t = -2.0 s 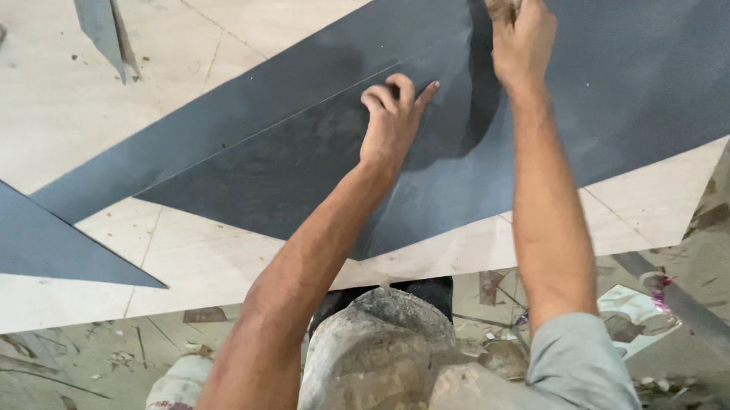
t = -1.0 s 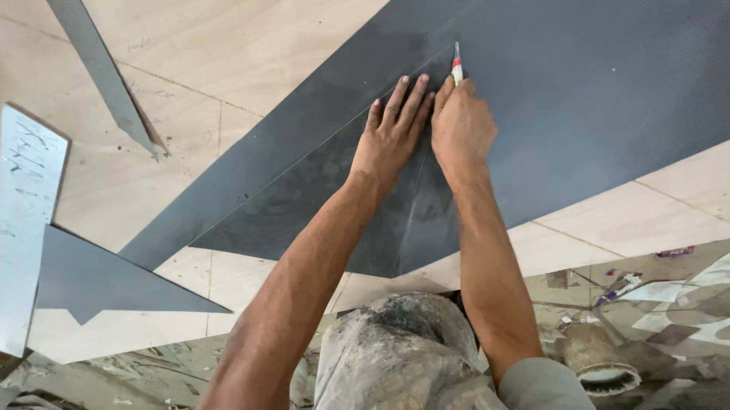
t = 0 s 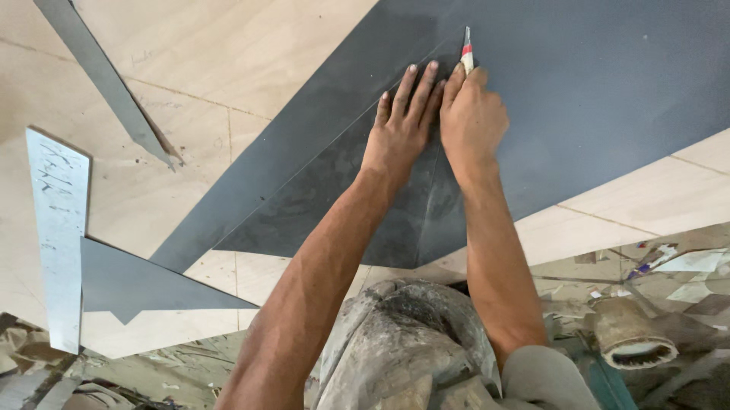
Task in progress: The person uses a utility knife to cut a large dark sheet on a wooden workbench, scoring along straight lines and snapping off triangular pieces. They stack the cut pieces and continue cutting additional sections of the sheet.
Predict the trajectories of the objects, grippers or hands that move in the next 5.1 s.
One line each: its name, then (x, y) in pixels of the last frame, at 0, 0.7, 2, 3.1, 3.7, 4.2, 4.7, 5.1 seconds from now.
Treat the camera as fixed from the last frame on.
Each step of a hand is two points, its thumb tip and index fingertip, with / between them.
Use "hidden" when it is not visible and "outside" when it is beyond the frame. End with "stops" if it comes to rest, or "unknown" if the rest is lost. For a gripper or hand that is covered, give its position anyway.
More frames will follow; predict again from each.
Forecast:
red and white utility knife: (468, 57) (425, 171) (642, 205) (498, 198) (488, 204) (505, 207) (513, 215) (505, 219)
large dark gray sheet: (519, 97) (519, 97) (338, 187) (370, 171) (370, 149) (412, 76) (424, 86) (364, 129)
gray triangular sheet piece: (137, 285) (137, 285) (137, 285) (137, 285) (137, 285) (122, 290) (107, 306) (106, 329)
gray triangular sheet piece: (348, 194) (348, 194) (585, 244) outside stops
left hand: (400, 142)/(439, 80) (394, 127)/(429, 68) (283, 231)/(264, 215) (241, 222)/(259, 206) (254, 217)/(262, 203) (226, 271)/(216, 299) (233, 267)/(223, 284) (224, 273)/(234, 289)
right hand: (457, 68)/(467, 88) (418, 174)/(427, 190) (698, 188)/(678, 169) (481, 194)/(496, 188) (489, 167)/(491, 184) (495, 166)/(502, 181) (489, 167)/(493, 185) (448, 185)/(451, 210)

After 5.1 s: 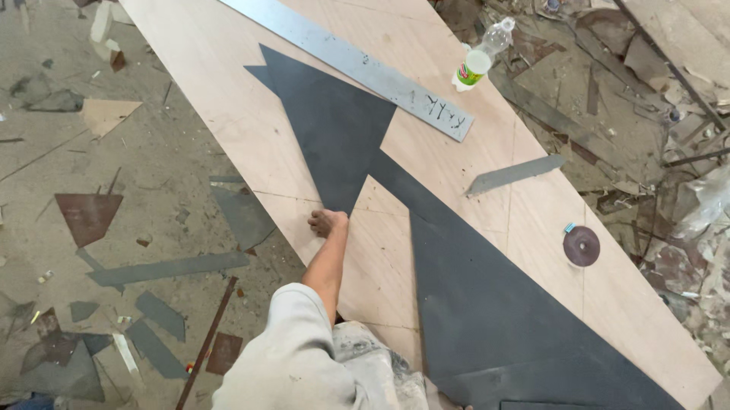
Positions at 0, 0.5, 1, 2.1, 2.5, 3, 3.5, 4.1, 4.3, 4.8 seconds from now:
red and white utility knife: outside outside outside (426, 406) (430, 386) (431, 369) (434, 364) (447, 351) stops
large dark gray sheet: (513, 325) (520, 332) (516, 356) (484, 354) (470, 323) (462, 319) (465, 319) (453, 325) (453, 323) (450, 318)
gray triangular sheet piece: (331, 125) (340, 133) (373, 92) (390, 118) stops
left hand: (337, 209)/(312, 212) (358, 187)/(357, 181) (387, 137)/(371, 125) (394, 236)/(395, 228) (386, 251)/(386, 248) (384, 270)/(384, 262) (375, 276)/(377, 266) (331, 297)/(331, 276) (325, 302)/(325, 281) (299, 308)/(297, 289)
right hand: (486, 377)/(476, 385) (476, 395)/(465, 403) (455, 406)/outside (434, 387)/outside (430, 367)/(441, 384) (421, 351)/(436, 370) (434, 352)/(440, 361) (443, 337)/(452, 349) stops

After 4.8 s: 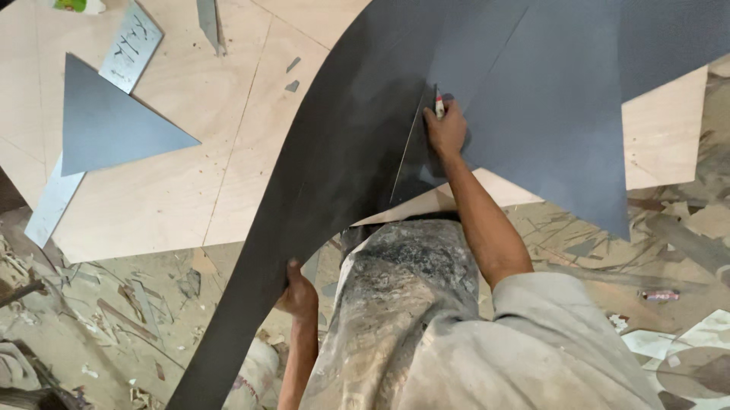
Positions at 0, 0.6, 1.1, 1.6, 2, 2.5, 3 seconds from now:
red and white utility knife: (439, 106) (451, 73) (463, 35) (469, 25) (467, 18) (468, 12) (465, 10)
large dark gray sheet: (394, 97) (399, 98) (407, 88) stops
left hand: (291, 261)/(275, 257) (305, 280)/(298, 278) (307, 281)/(300, 281) (308, 283)/(307, 286) (316, 295)/(317, 296) (317, 295)/(314, 297) (321, 285)/(319, 286)
right hand: (423, 103)/(444, 98) (431, 79)/(453, 73) (442, 35)/(465, 37) (449, 21)/(470, 27) (449, 20)/(468, 21) (447, 11)/(468, 11) (450, 10)/(468, 9)

